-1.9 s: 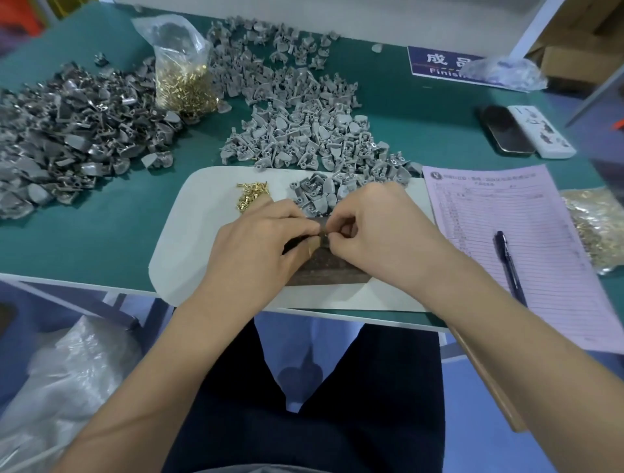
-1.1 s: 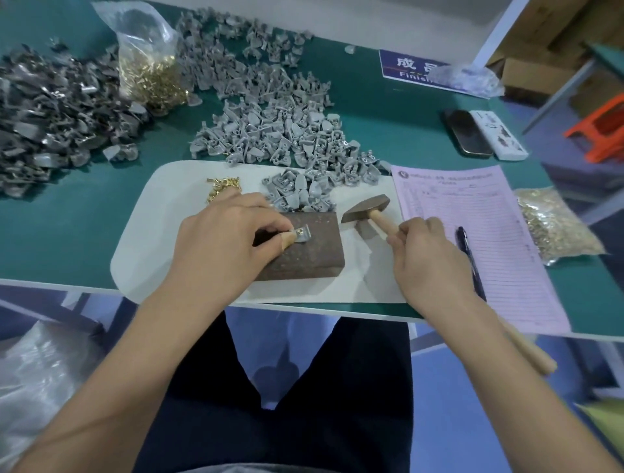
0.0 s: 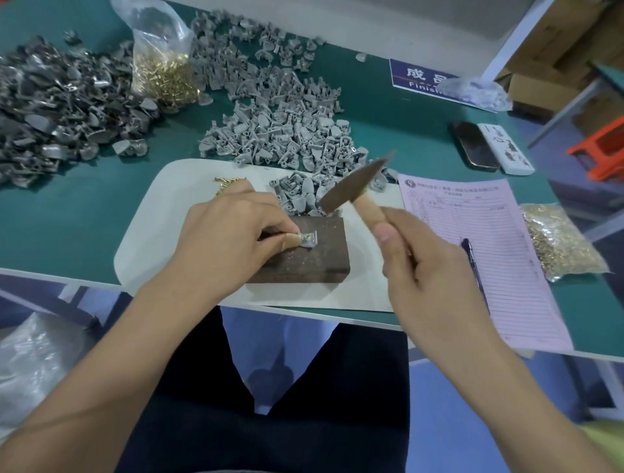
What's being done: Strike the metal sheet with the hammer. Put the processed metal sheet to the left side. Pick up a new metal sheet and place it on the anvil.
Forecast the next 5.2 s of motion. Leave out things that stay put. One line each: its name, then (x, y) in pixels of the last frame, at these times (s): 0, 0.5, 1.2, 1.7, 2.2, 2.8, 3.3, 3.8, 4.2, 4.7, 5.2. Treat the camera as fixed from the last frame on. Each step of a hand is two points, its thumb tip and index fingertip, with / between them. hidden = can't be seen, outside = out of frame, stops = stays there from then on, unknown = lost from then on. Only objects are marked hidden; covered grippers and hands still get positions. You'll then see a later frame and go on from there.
hammer with wooden handle: (409, 263) (424, 258) (423, 284) stops
small grey metal piece: (308, 239) (309, 239) (226, 205) (151, 197) (80, 189) stops
small grey metal piece: hidden hidden hidden hidden hidden (183, 212) (186, 215) (194, 213) (293, 234) (308, 250) (306, 249)
left hand: (302, 239)/(296, 236) (302, 237)/(296, 235) (209, 213)/(207, 209) (77, 180)/(76, 186) (208, 139)/(191, 140) (200, 216)/(198, 216) (180, 230)/(183, 215) (187, 218)/(188, 212) (279, 240)/(286, 226) (309, 251)/(308, 243) (306, 248)/(307, 239)
right hand: (383, 224)/(366, 226) (397, 224)/(384, 220) (227, 208)/(223, 196) (196, 193)/(201, 201) (245, 166)/(246, 176) (219, 200)/(218, 197) (234, 201)/(227, 202) (228, 181)/(227, 179) (312, 211)/(302, 211) (316, 247)/(309, 248) (315, 242)/(309, 246)

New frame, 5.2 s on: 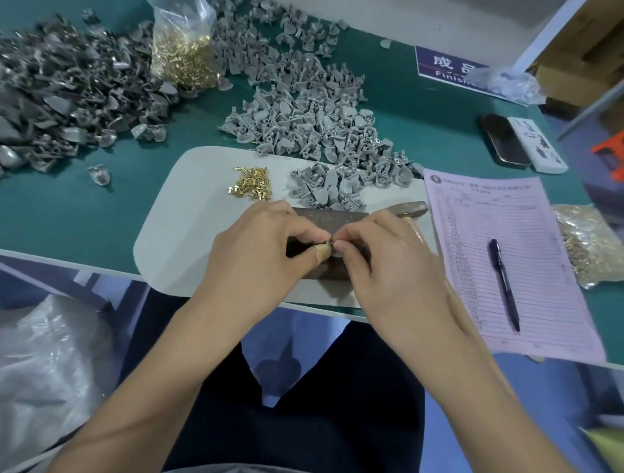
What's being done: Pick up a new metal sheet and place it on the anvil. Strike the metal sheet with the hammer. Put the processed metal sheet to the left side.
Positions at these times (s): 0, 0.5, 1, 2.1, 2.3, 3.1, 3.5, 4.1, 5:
hammer with wooden handle: (450, 293) (450, 293) (450, 293) (467, 284) (479, 301) (458, 283) (433, 298) (431, 285) (428, 269)
small grey metal piece: (331, 245) (334, 248) (330, 246) (339, 245) (338, 243) (338, 242) (334, 245) (328, 229) (134, 202)
left hand: (332, 244)/(333, 235) (333, 246)/(332, 236) (329, 245)/(332, 237) (331, 246)/(331, 241) (332, 246)/(328, 241) (331, 241)/(325, 238) (329, 241)/(324, 235) (314, 234)/(315, 230) (124, 204)/(119, 208)
right hand: (340, 239)/(334, 242) (338, 241)/(337, 243) (344, 242)/(338, 249) (441, 246)/(440, 259) (456, 233)/(429, 249) (432, 243)/(407, 234) (400, 269)/(383, 246) (371, 216)/(373, 201) (153, 201)/(156, 201)

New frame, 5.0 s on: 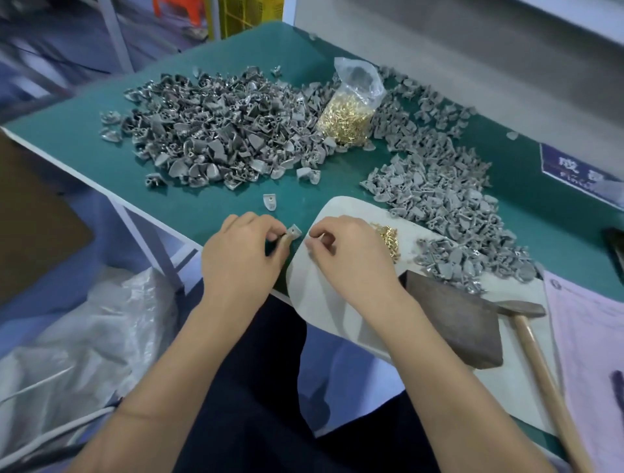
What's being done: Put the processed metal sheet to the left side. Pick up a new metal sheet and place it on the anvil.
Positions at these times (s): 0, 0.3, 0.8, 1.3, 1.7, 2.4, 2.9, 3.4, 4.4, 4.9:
small grey metal piece: hidden hidden hidden hidden hidden (399, 213) (475, 275) (463, 311) (457, 309) (457, 310)
left hand: (289, 233)/(283, 235) (330, 237)/(333, 240) (376, 254)/(377, 255) (377, 253)/(375, 256) (375, 256)/(376, 258) (405, 211)/(402, 209) (475, 273)/(497, 269) (472, 287)/(470, 288) (448, 312)/(459, 310) (447, 307)/(459, 306)
right hand: (311, 237)/(310, 236) (420, 227)/(410, 231) (389, 244)/(398, 256) (397, 253)/(392, 241) (462, 254)/(443, 249) (476, 274)/(469, 261) (479, 271)/(481, 261) (509, 310)/(519, 309) (461, 306)/(456, 305) (465, 303)/(460, 305)

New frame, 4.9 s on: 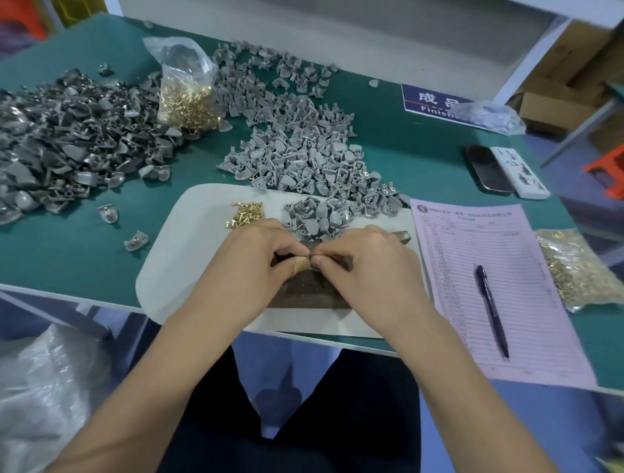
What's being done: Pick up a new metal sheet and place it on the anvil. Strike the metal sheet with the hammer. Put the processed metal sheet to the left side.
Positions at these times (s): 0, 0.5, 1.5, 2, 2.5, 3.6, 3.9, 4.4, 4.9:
hammer with wooden handle: (421, 288) (434, 316) (429, 307) (427, 313) (465, 335) (444, 344) stops
pink paper form: (492, 288) (492, 288) (492, 288) (492, 288) (492, 288) (506, 275) (510, 238) (603, 142) (543, 238)
black pen: (492, 310) (492, 310) (492, 310) (492, 310) (492, 310) hidden hidden hidden (579, 254)
small grey metal piece: (312, 262) (322, 258) (321, 257) (319, 258) (322, 257) (321, 258) (322, 259) (321, 259) (333, 256)
left hand: (305, 263)/(312, 258) (312, 259)/(314, 260) (311, 257)/(314, 255) (311, 257)/(315, 254) (311, 255)/(313, 254) (310, 255)/(313, 258) (311, 255)/(313, 257) (309, 257)/(314, 257) (322, 257)/(323, 255)
right hand: (314, 254)/(313, 257) (384, 264)/(400, 259) (364, 244)/(361, 220) (362, 253)/(354, 231) (404, 256)/(396, 230) (477, 291)/(480, 276) (515, 260)/(522, 279) (604, 191)/(601, 172) (474, 242)/(513, 212)

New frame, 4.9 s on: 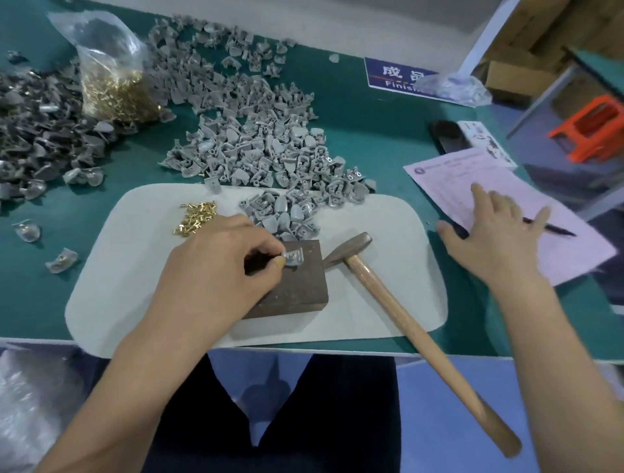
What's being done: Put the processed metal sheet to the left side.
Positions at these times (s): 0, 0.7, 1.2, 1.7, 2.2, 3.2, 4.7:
pink paper form: (512, 215) (495, 213) stops
black pen: (546, 226) (519, 217) stops
small grey metal piece: (293, 257) (280, 227) (58, 262) (42, 247) (6, 247) stops
left hand: (281, 260)/(281, 258) (269, 230)/(273, 221) (21, 277)/(1, 259) (35, 269)/(6, 244) (161, 239)/(163, 226) (223, 216)/(222, 221) (354, 185)/(356, 180)
right hand: (444, 224)/(481, 189) (290, 225)/(281, 216) (52, 245)/(51, 251) (54, 238)/(47, 240) (243, 174)/(236, 179) (388, 238)/(379, 238) (388, 228)/(388, 232)

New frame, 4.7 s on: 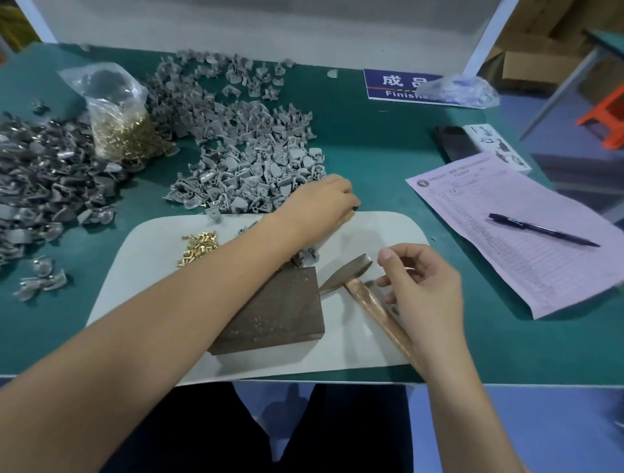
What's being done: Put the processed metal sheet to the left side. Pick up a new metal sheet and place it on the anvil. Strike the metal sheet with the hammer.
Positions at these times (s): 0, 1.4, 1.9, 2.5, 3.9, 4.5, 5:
hammer with wooden handle: (405, 346) (405, 346) (405, 346) (405, 346) (405, 346) (416, 376) (357, 407)
small grey metal piece: hidden hidden (241, 311) (250, 315) (247, 316) (254, 316) (254, 316)
left hand: (353, 205)/(356, 198) (264, 204)/(289, 175) (242, 315)/(247, 294) (241, 316)/(248, 307) (242, 318)/(244, 308) (242, 317)/(241, 315) (244, 318)/(243, 315)
right hand: (386, 250)/(386, 254) (334, 278)/(331, 279) (289, 300)/(268, 292) (260, 316)/(258, 315) (257, 313)/(246, 318) (356, 314)/(377, 302) (314, 312)/(309, 332)

